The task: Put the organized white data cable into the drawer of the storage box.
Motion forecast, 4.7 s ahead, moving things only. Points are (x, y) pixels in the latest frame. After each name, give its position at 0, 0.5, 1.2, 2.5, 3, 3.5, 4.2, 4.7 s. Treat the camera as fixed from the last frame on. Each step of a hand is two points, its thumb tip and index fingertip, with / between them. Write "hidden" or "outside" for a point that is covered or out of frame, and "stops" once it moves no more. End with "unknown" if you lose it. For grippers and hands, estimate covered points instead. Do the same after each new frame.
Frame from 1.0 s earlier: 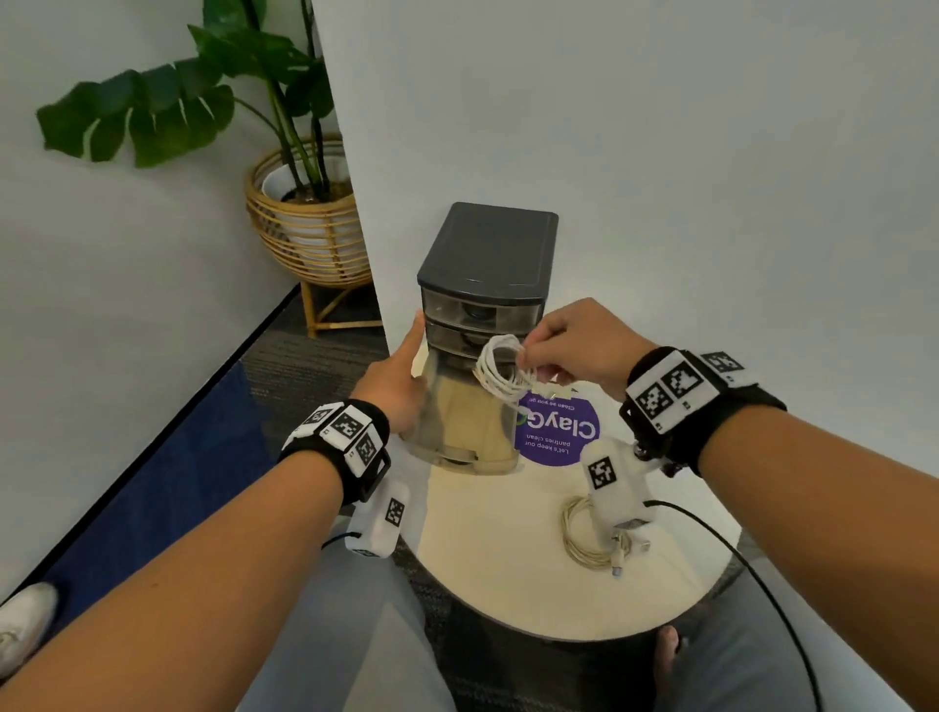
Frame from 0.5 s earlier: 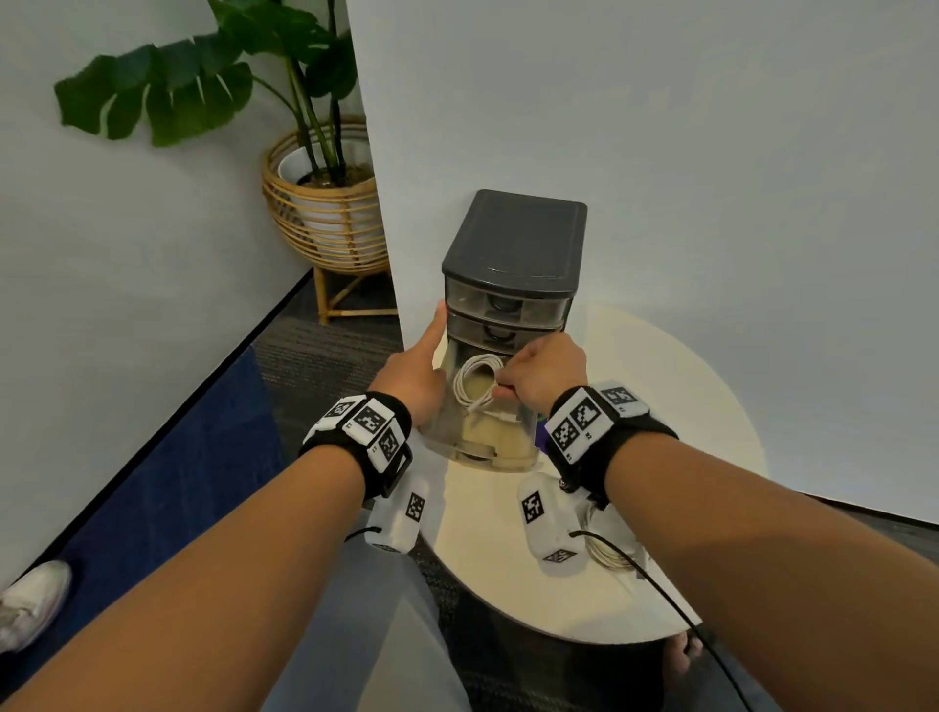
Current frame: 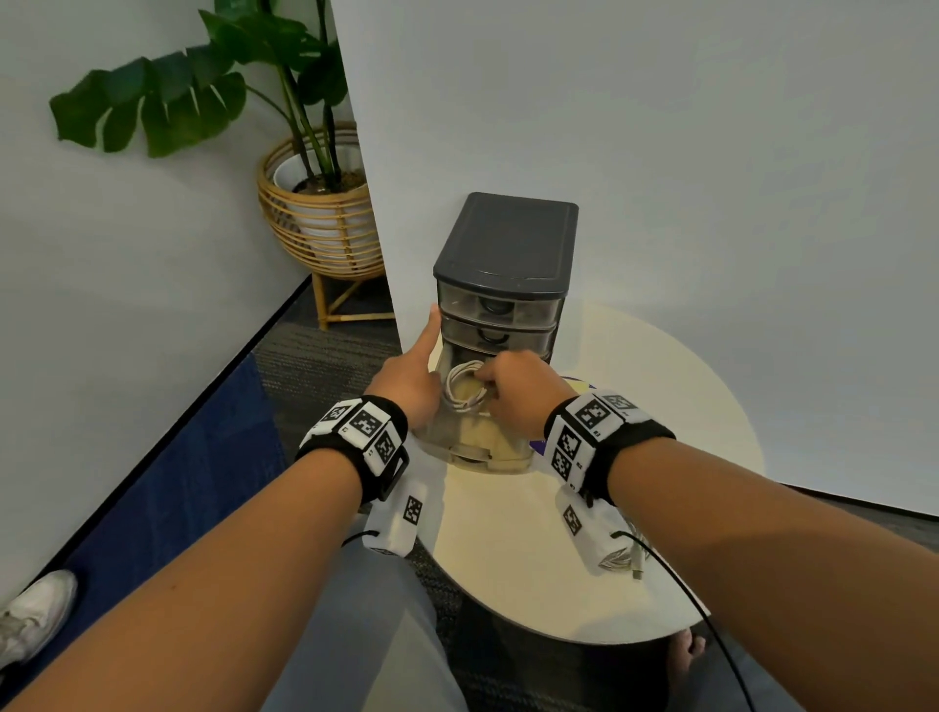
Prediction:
coiled off-white data cable: (622, 558) (622, 558) (618, 497) (496, 396) hidden hidden hidden hidden
clear plastic drawer: (481, 426) (481, 426) (481, 426) (475, 416) (481, 389) (487, 372) (494, 366) (504, 369)
left hand: (436, 370)/(438, 298) (433, 383)/(433, 299) (434, 383)/(447, 331) (420, 293)/(409, 248) (453, 280)/(458, 245) (451, 278)/(458, 246) (447, 287)/(455, 246) (452, 289)/(461, 250)
right hand: (488, 392)/(479, 389) (544, 377)/(541, 388) (601, 461)/(608, 454) (495, 471)/(472, 407) (509, 421)/(496, 377) (529, 403)/(516, 383) (529, 405)/(509, 369) (534, 320)/(538, 264)

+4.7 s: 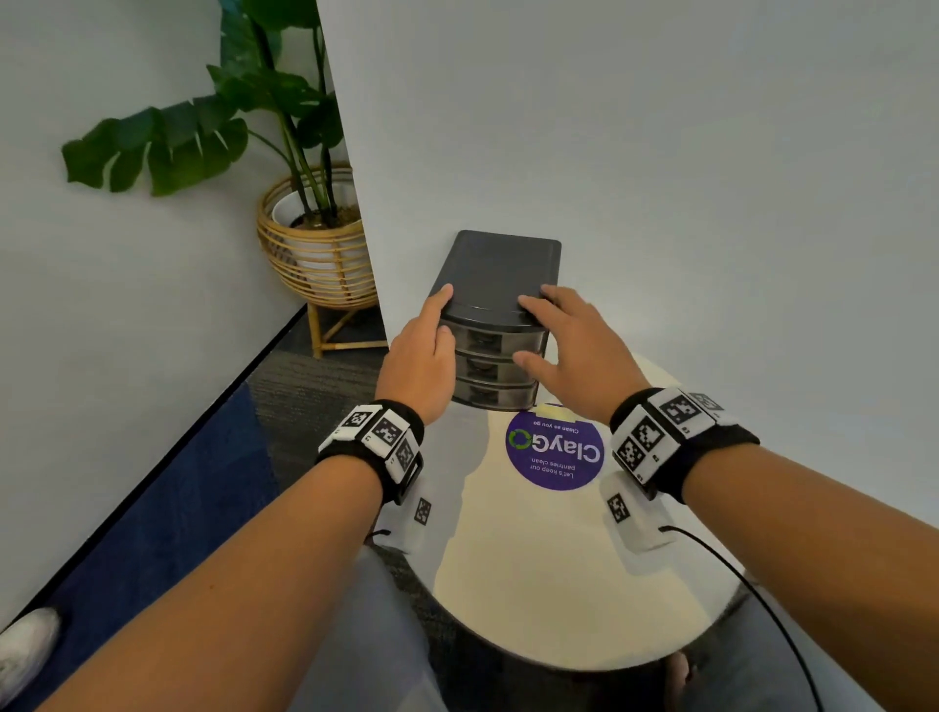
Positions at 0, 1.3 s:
right hand: (519, 351)/(523, 298) (554, 341)/(532, 295)

